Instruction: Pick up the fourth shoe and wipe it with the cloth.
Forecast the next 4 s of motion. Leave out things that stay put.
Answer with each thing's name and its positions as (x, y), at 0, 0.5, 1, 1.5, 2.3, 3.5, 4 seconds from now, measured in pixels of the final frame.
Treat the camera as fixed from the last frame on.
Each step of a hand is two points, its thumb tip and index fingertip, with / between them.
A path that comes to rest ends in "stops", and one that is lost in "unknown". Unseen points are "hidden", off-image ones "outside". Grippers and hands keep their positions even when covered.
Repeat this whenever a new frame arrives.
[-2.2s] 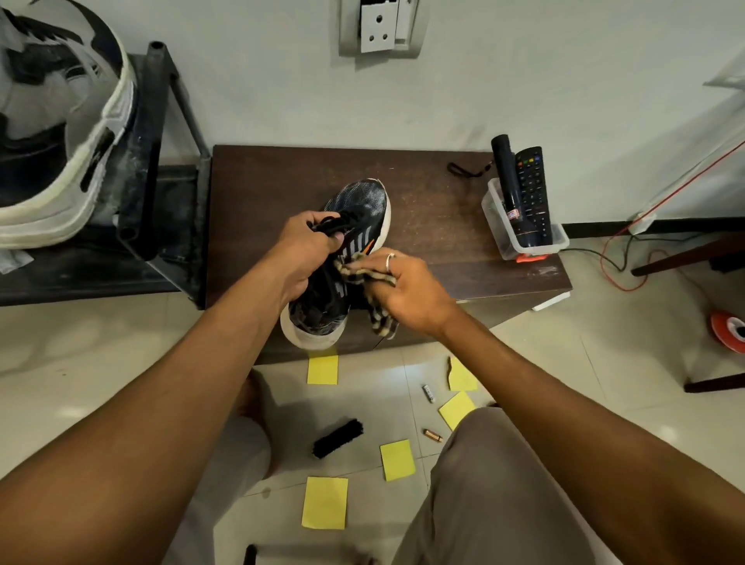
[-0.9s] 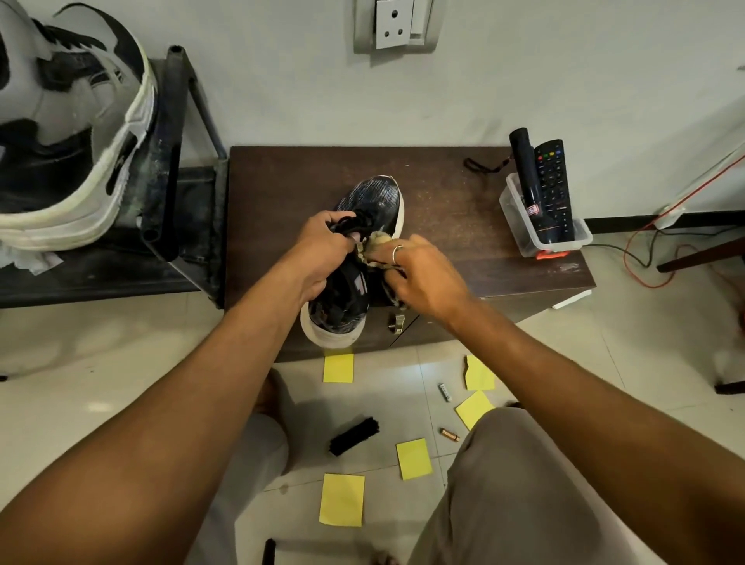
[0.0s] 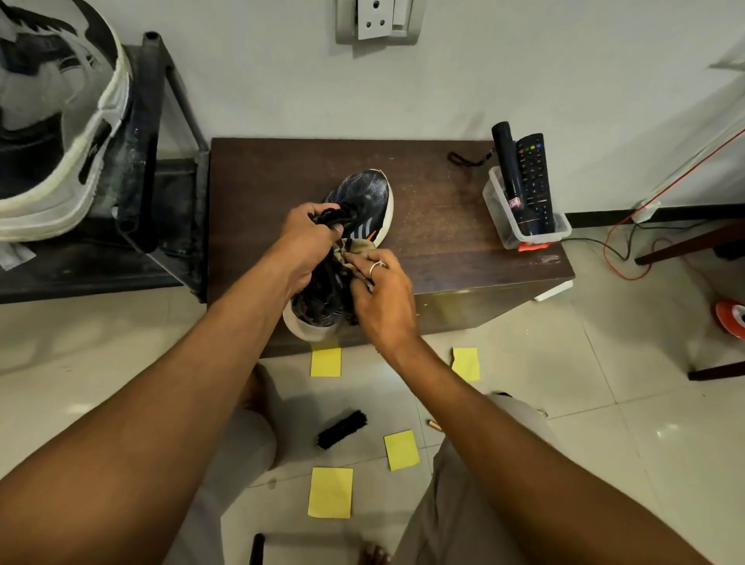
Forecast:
beige and black checked cloth: (354, 261) (339, 330) (345, 326) (347, 299) (354, 276) (365, 269) (368, 261)
left hand: (338, 227)/(340, 207) (337, 223)/(338, 205) (336, 223)/(335, 203) (335, 228)/(335, 207) (338, 235)/(343, 197) (353, 233)/(376, 218) (348, 223)/(371, 214)
right hand: (361, 277)/(346, 252) (348, 302)/(333, 300) (355, 307)/(344, 318) (353, 293)/(340, 280) (356, 274)/(341, 252) (366, 268)/(356, 261) (375, 261)/(360, 241)

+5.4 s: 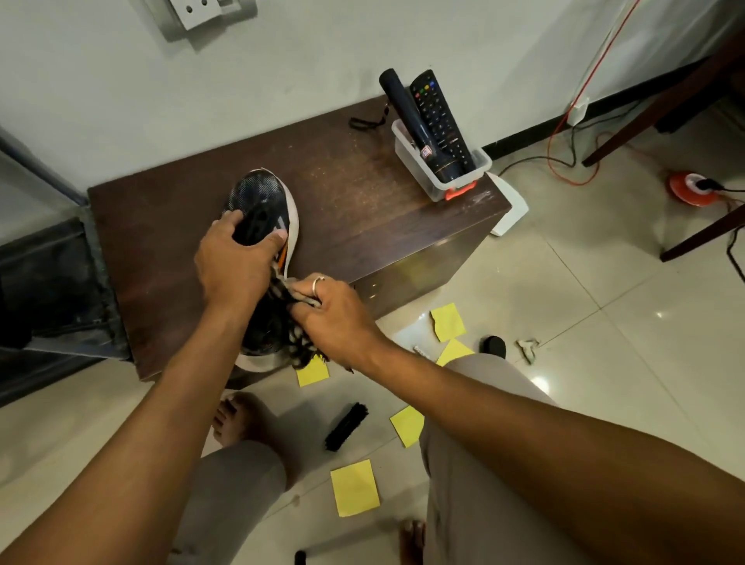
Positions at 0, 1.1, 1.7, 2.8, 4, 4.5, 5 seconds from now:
black sneaker with white and orange stripes: (265, 266) (264, 272) (267, 271) (242, 281) stops
beige and black checked cloth: (297, 320) (292, 248) (320, 277) (324, 242) (326, 241) (338, 239) (320, 241)
left hand: (281, 226)/(239, 210) (277, 243)/(236, 209) (295, 262)/(247, 206) (292, 271)/(270, 233) (298, 267)/(276, 235) (297, 266)/(274, 234) (296, 263)/(273, 229)
right hand: (298, 304)/(281, 292) (295, 245)/(277, 230) (311, 260)/(294, 259) (315, 223)/(323, 221) (302, 228)/(297, 241) (313, 222)/(310, 216) (320, 229)/(317, 221)

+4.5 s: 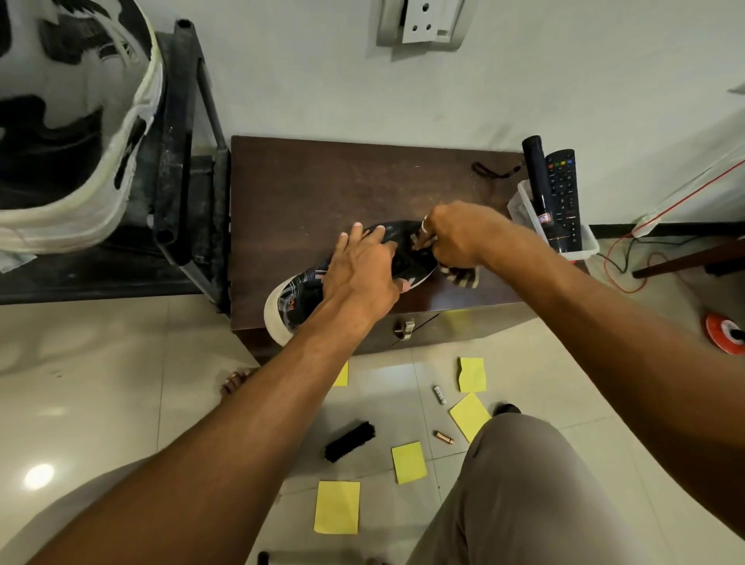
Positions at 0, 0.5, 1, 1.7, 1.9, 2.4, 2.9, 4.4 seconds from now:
beige and black checked cloth: (452, 268) (434, 263) (423, 226) (433, 282) (436, 236) (464, 249) (414, 307) (441, 291)
right hand: (438, 244)/(431, 237) (441, 252)/(438, 244) (430, 243)/(420, 230) (436, 260)/(412, 258) (446, 223)/(426, 221) (472, 231)/(458, 216) (427, 287)/(413, 272) (441, 259)/(423, 267)

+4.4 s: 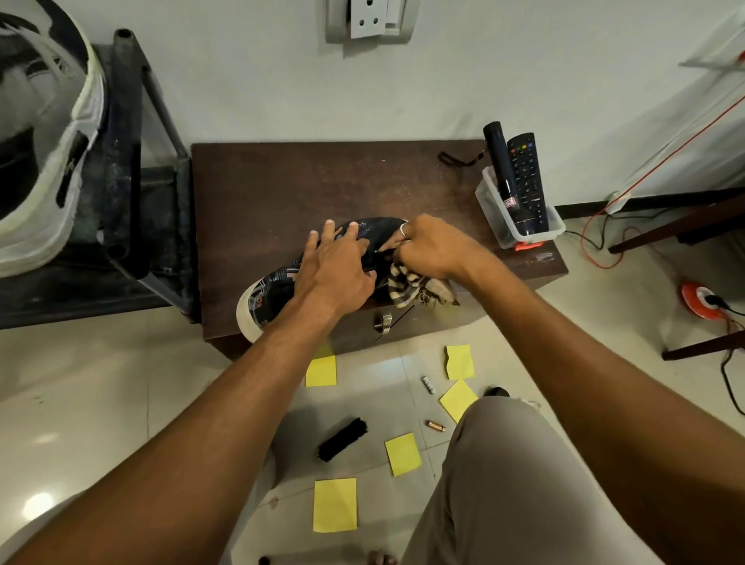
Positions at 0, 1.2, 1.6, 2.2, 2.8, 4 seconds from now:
black sneaker with white and orange stripes: (326, 270) (329, 247) stops
beige and black checked cloth: (411, 283) (392, 271) (384, 253) (383, 255) (383, 245) (392, 245)
left hand: (372, 267)/(366, 237) (369, 285)/(355, 224) stops
right hand: (408, 252)/(392, 260) (402, 283)/(387, 265) (397, 248)/(366, 234) (396, 254)/(370, 244) (396, 241)/(377, 232) (404, 242)/(381, 237)

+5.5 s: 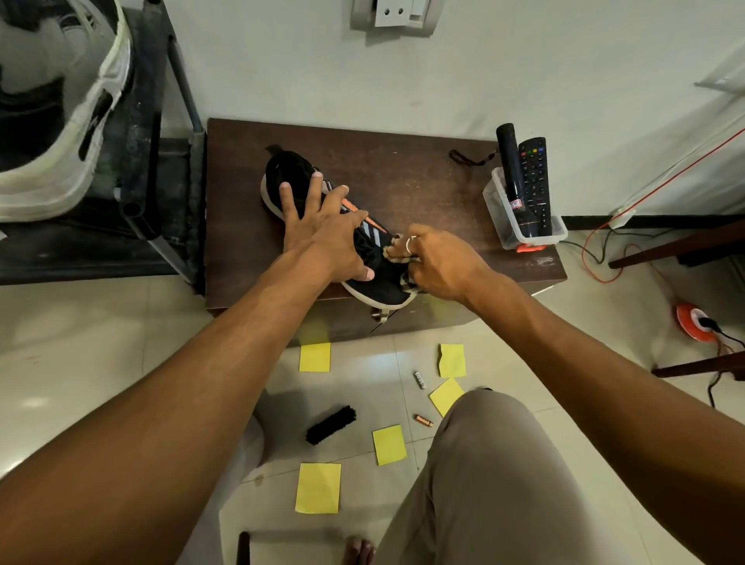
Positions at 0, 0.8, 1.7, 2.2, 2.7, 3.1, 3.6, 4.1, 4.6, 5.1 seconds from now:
beige and black checked cloth: (403, 263) (421, 295) (396, 292) (394, 294) (366, 252) (363, 261) (386, 278) (379, 270) (380, 248) (394, 256)
left hand: (373, 273)/(364, 208) (374, 272)/(364, 207) (375, 273)/(364, 206) (348, 272)/(364, 205) (322, 243)/(367, 208) (324, 241)/(366, 207) (315, 238)/(367, 212) (344, 250)/(368, 216) (371, 252)/(360, 223) (354, 280)/(332, 161)
right hand: (410, 266)/(400, 255) (421, 273)/(400, 278) (403, 299)/(385, 290) (403, 300)/(389, 288) (364, 293)/(344, 280) (356, 287)/(348, 277) (394, 310)/(394, 303) (394, 299)/(391, 289) (396, 260)/(365, 241) (408, 239)/(381, 230)

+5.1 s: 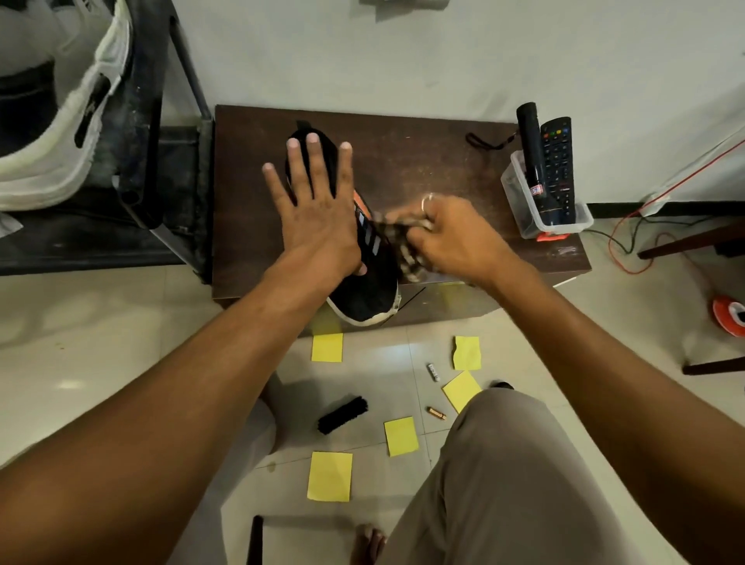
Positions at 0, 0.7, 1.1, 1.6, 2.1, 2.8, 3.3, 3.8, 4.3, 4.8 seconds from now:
beige and black checked cloth: (403, 245) (392, 206) (373, 249) (368, 243) (371, 221) (371, 228) (373, 216) (364, 264) (374, 206) (384, 229)
left hand: (362, 270)/(338, 146) (331, 251)/(356, 167) (344, 217)/(341, 170) stops
right hand: (417, 227)/(389, 218) (411, 220)/(389, 192) (374, 262)/(353, 252) (375, 260)/(354, 258) (387, 235)/(367, 229) (380, 248)/(358, 241) (387, 230)/(368, 227) (372, 285)/(350, 283) (390, 217)/(369, 213) (389, 232)/(369, 216)

